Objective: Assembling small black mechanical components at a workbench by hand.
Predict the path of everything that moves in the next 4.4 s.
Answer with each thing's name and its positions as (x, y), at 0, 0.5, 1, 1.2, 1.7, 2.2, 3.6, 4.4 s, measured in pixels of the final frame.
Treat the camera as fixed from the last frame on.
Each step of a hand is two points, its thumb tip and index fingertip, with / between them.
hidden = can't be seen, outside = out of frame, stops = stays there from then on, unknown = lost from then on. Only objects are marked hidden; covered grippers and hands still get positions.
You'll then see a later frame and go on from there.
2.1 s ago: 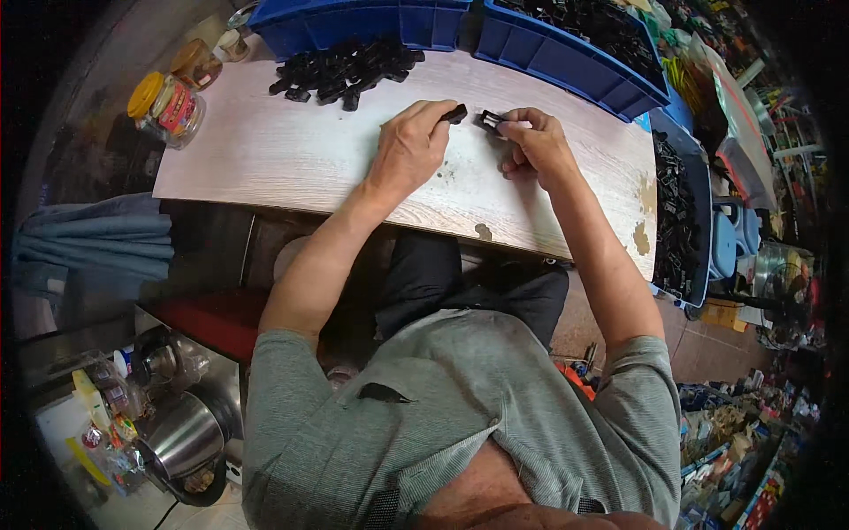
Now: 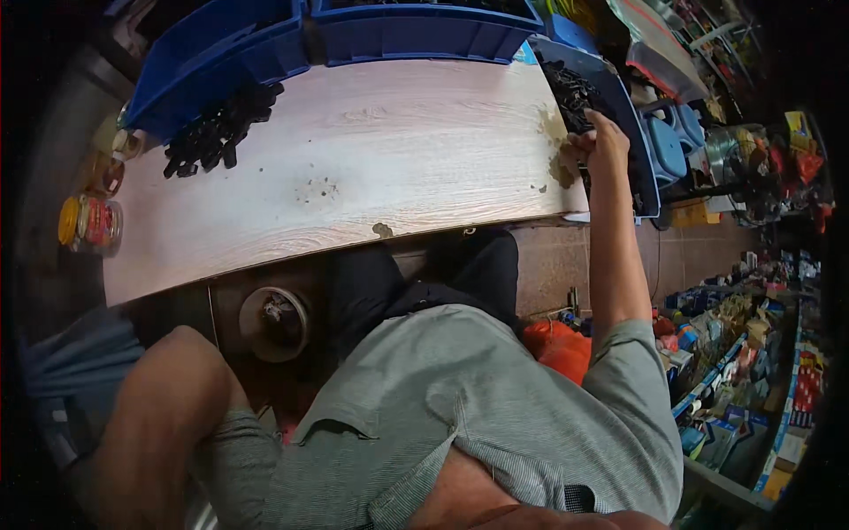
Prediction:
handful of black buckle parts: hidden hidden hidden hidden hidden hidden outside (417, 50)
right hand: (586, 111)/(585, 114) (558, 108)/(555, 108) (525, 89)/(524, 94) (519, 72)/(518, 78) (515, 55)/(514, 61) (517, 61)/(517, 65) (507, 60)/(509, 63) (507, 56)/(509, 62)

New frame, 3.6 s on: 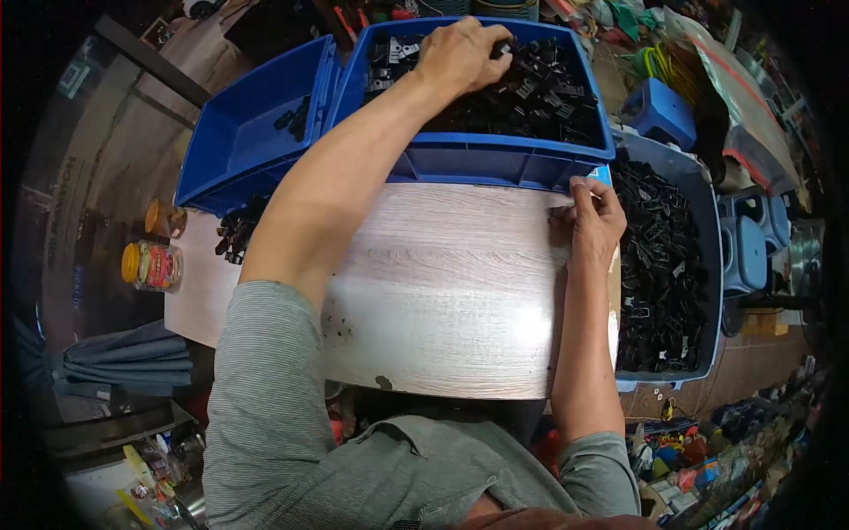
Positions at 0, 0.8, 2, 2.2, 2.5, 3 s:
handful of black buckle parts: (496, 52) (449, 184) (454, 207) (448, 208) (440, 209) (440, 209)
left hand: (510, 56)/(508, 32) (475, 187)/(479, 155) (486, 239)/(489, 189) (511, 197)/(519, 146) (556, 127)/(575, 78) (526, 115)/(549, 77)

